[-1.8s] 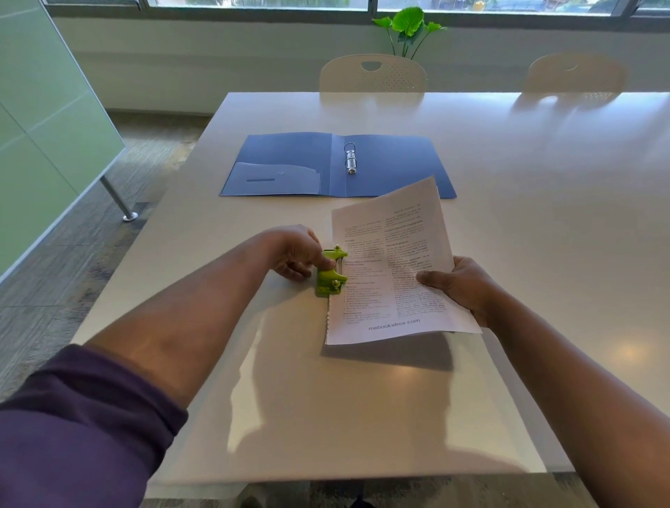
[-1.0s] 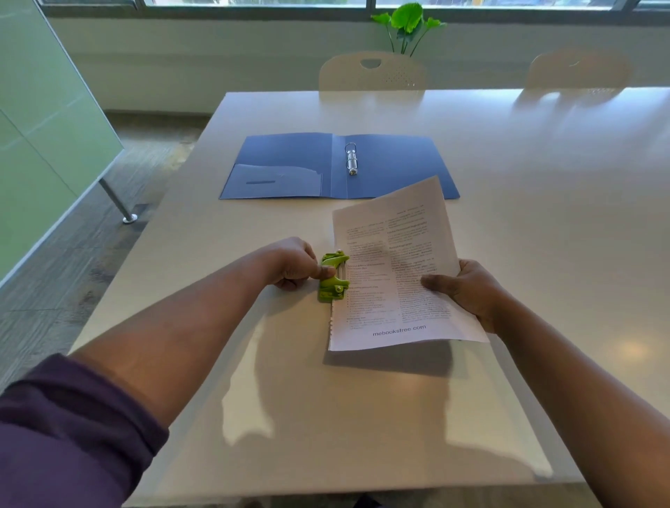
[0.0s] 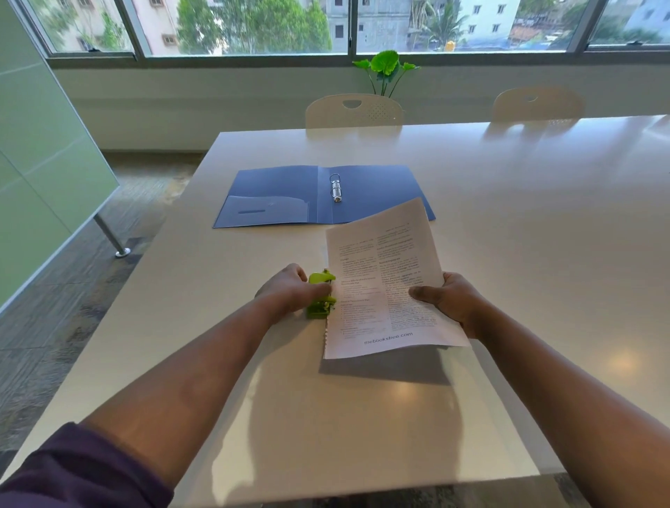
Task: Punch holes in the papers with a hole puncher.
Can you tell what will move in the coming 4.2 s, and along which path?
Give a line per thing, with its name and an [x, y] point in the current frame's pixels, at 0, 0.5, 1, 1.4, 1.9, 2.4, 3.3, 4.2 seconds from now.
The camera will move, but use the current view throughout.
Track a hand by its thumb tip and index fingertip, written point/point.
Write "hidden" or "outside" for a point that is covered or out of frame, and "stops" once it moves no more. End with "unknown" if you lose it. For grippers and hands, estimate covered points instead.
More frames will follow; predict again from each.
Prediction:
stack of printed papers: [383, 283] [435, 270] [471, 296] [507, 309] [512, 315] [504, 312] [514, 309] [524, 300]
left hand: [335, 283]/[307, 283] [394, 254]/[369, 252] [447, 275]/[452, 269] [479, 286]/[474, 274] [488, 289]/[473, 272] [487, 291]/[473, 286] [486, 291]/[474, 282] [425, 277]/[420, 260]
right hand: [411, 292]/[410, 280] [473, 288]/[466, 276] [535, 295]/[524, 290] [583, 306]/[570, 301] [578, 303]/[574, 290] [523, 291]/[528, 266] [505, 294]/[507, 274] [431, 281]/[431, 262]

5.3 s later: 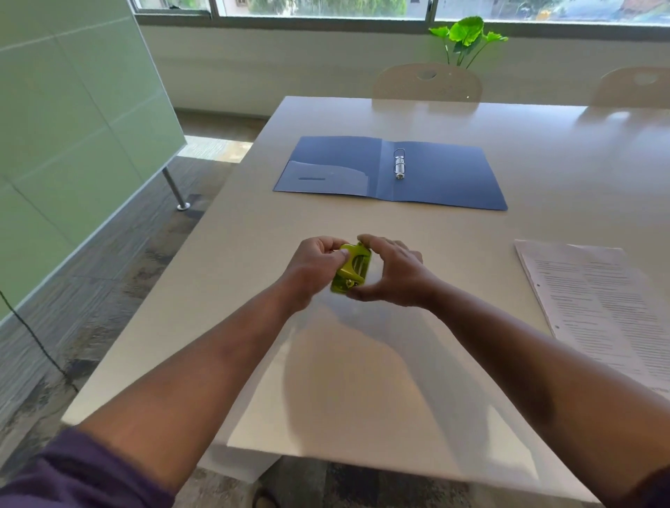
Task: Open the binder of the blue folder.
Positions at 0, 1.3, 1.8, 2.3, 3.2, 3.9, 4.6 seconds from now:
green hole puncher: [351, 267] [189, 270] [195, 268] [184, 272] stops
blue ring binder folder: [387, 171] [387, 171] [387, 171] [387, 171] [388, 169] [379, 188] [374, 225]
left hand: [345, 252]/[350, 250] [179, 264]/[187, 255] [182, 256]/[172, 239] [303, 240]/[300, 225] [382, 209]/[373, 188] [376, 229]/[364, 227] [363, 270]/[355, 268]
right hand: [347, 291]/[361, 234] [176, 295]/[199, 263] [177, 298]/[208, 238] [339, 243]/[359, 212] [415, 208]/[434, 192] [421, 226]/[423, 227] [392, 232]/[398, 231]

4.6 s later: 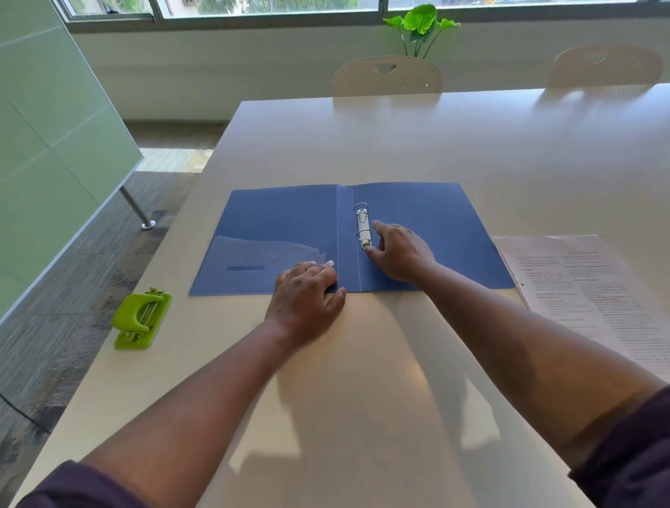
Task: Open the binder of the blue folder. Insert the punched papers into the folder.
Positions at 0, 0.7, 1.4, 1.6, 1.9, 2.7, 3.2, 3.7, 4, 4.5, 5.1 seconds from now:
blue ring binder folder: [348, 237] [347, 281] [348, 325] [348, 327] [348, 328] [347, 328] [348, 328] [348, 328] [348, 329] [350, 321] [350, 321]
left hand: [341, 290]/[332, 288] [350, 293]/[338, 280] [371, 334]/[352, 292] [369, 336]/[353, 295] [366, 332]/[354, 298] [368, 328]/[355, 293] [364, 328]/[355, 292] [372, 343]/[363, 293] [383, 355]/[369, 295] [407, 353]/[393, 301] [578, 345]/[567, 312]
right hand: [368, 245]/[373, 242] [366, 288]/[368, 279] [379, 333]/[372, 318] [375, 328]/[378, 327] [373, 327]/[386, 308] [375, 326]/[391, 304] [380, 324]/[387, 297] [377, 326]/[385, 300] [375, 326]/[383, 298] [410, 319]/[409, 298] [601, 315]/[617, 303]

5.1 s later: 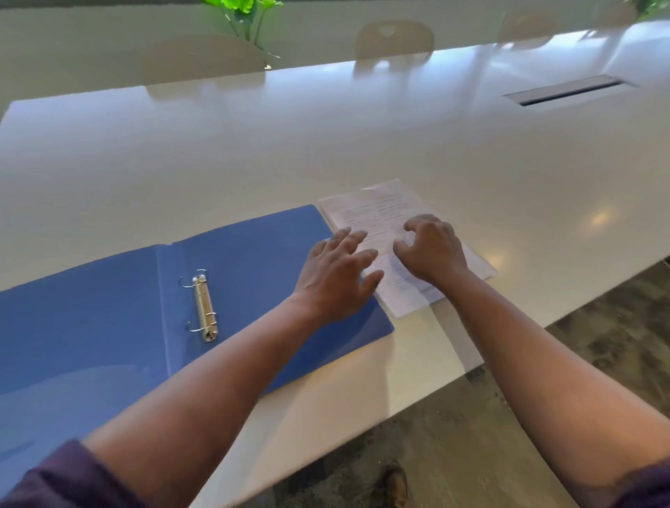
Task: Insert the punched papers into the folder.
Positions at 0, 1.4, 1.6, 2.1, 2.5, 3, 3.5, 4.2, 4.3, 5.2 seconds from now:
stack of printed papers: [394, 241] [402, 235] [402, 241] [404, 236] [408, 214] [329, 188] [240, 233] [248, 246] [246, 248] [253, 257]
left hand: [381, 272]/[375, 248] [392, 277]/[380, 257] [392, 276]/[380, 257] [392, 275]/[380, 259] [385, 262]/[376, 239] [284, 212]/[292, 201] [200, 257]/[204, 239] [201, 292]/[204, 288] [201, 296]/[202, 291] [214, 306]/[208, 296]
right hand: [399, 243]/[411, 230] [423, 243]/[451, 227] [424, 249]/[446, 239] [458, 231]/[450, 234] [461, 215]/[456, 216] [395, 201]/[386, 200] [300, 240]/[288, 233] [307, 240]/[299, 239] [306, 241]/[297, 240] [307, 248]/[300, 249]

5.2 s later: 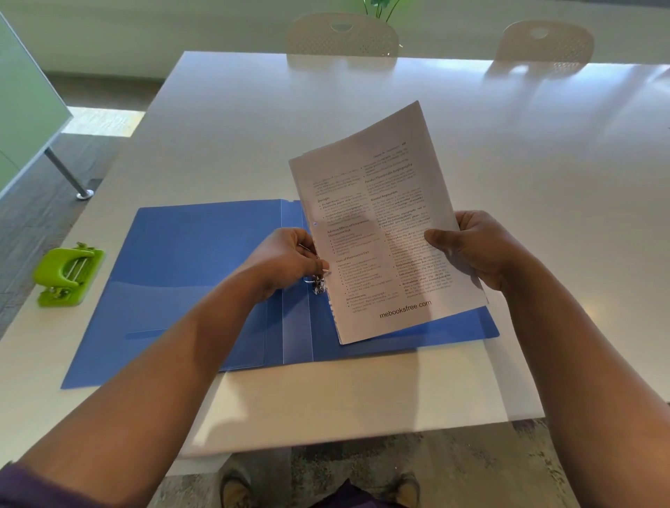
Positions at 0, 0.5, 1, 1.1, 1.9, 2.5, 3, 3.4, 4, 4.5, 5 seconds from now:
stack of printed papers: [381, 230] [381, 242] [381, 240] [381, 240] [386, 260] [379, 261] stops
left hand: [327, 265]/[323, 254] [318, 212]/[312, 220] [314, 224]/[313, 219] [314, 225]/[312, 219] [317, 236]/[320, 227] [299, 272]/[301, 252] [307, 289]/[299, 293] [305, 281]/[299, 293] [311, 285]/[304, 294] [320, 293]/[315, 260] [323, 284]/[322, 248]
right hand: [428, 236]/[419, 235] [425, 244]/[417, 242] [424, 242]/[417, 240] [423, 242]/[416, 239] [425, 258]/[422, 251] [353, 272]/[354, 257] [327, 279]/[332, 283] [331, 277]/[336, 289] [329, 281]/[338, 295] [330, 282]/[332, 292] [331, 279]/[334, 289]

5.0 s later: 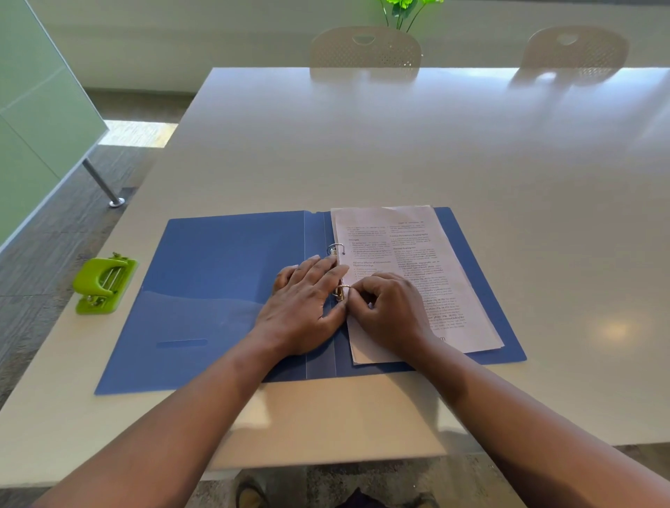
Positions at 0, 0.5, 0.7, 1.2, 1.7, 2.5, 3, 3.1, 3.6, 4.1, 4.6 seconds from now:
stack of printed papers: [404, 275] [403, 242] [402, 223] [408, 209] [408, 207] [405, 204] [403, 190] [400, 189] [399, 199] [374, 224] [369, 228]
blue ring binder folder: [319, 291] [331, 269] [339, 249] [348, 229] stops
left hand: [346, 298]/[344, 260] [363, 270]/[351, 238] [371, 251]/[356, 223] [379, 231]/[362, 208] [379, 230]/[363, 207] [380, 230]/[364, 207] [375, 218]/[353, 193] [364, 207]/[350, 197] [258, 173]/[293, 185] [276, 227]/[270, 217] [268, 229]/[257, 218]
right hand: [354, 292]/[356, 303] [385, 272]/[391, 251] [416, 257]/[434, 235] [450, 237]/[488, 231] [455, 238]/[472, 219] [452, 229]/[469, 205] [436, 188]/[472, 161] [424, 187]/[450, 153] [356, 233]/[345, 224] [386, 224]/[389, 216] [452, 234]/[483, 235]

